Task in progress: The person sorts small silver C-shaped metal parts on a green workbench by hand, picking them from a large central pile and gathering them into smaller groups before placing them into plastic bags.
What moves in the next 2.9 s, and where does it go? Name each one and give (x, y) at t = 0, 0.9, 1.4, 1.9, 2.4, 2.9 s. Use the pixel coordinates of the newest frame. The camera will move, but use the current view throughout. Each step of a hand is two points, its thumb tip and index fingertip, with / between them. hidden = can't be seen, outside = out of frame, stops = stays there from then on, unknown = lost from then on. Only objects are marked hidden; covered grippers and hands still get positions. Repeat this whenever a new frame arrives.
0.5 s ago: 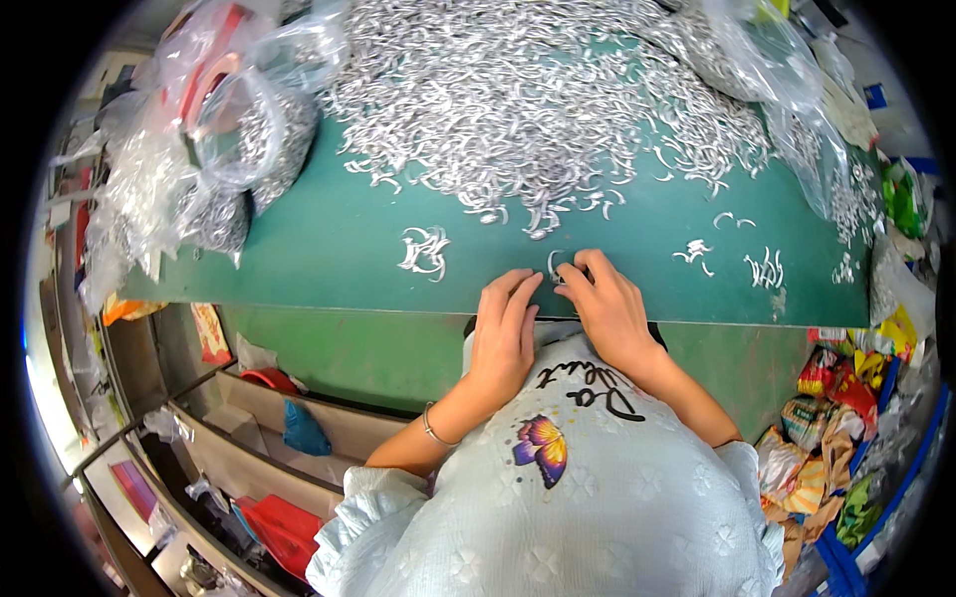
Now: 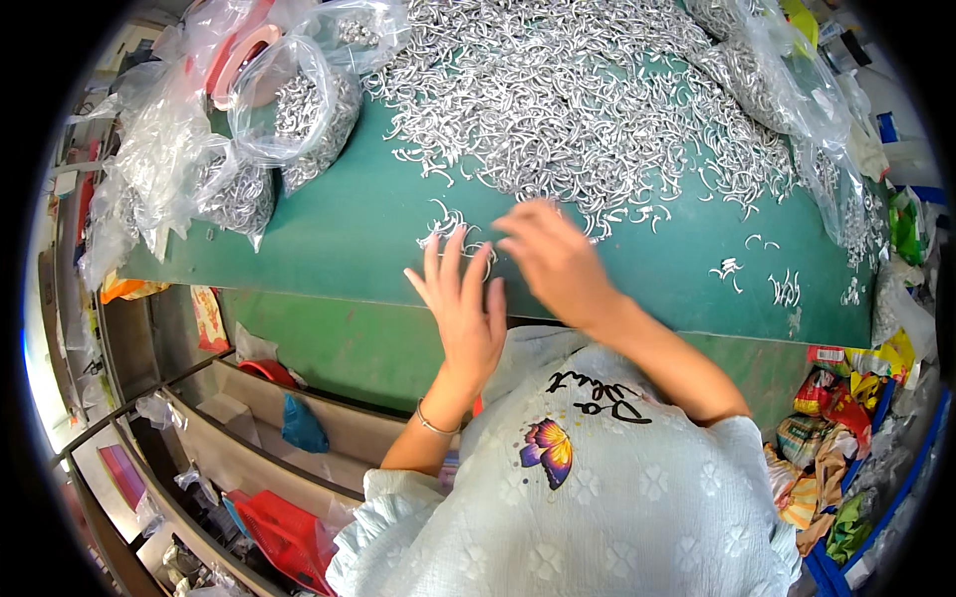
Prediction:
silver C-shaped metal part: (478, 251) (420, 263) stops
silver C-shaped metal part: hidden hidden hidden (636, 265) (635, 265) (645, 288)
silver C-shaped metal part: hidden hidden hidden (669, 272) (664, 266) (637, 298)
left hand: (489, 280)/(487, 245) (564, 227)/(575, 203) (521, 221)/(542, 207) (580, 258)/(596, 247) (624, 277)/(629, 259) (626, 307)/(643, 280)
right hand: (504, 256)/(498, 224) (618, 245)/(614, 231) (718, 194)/(717, 172) (682, 262)/(687, 255) (663, 286)/(674, 279) (678, 275)/(684, 263)

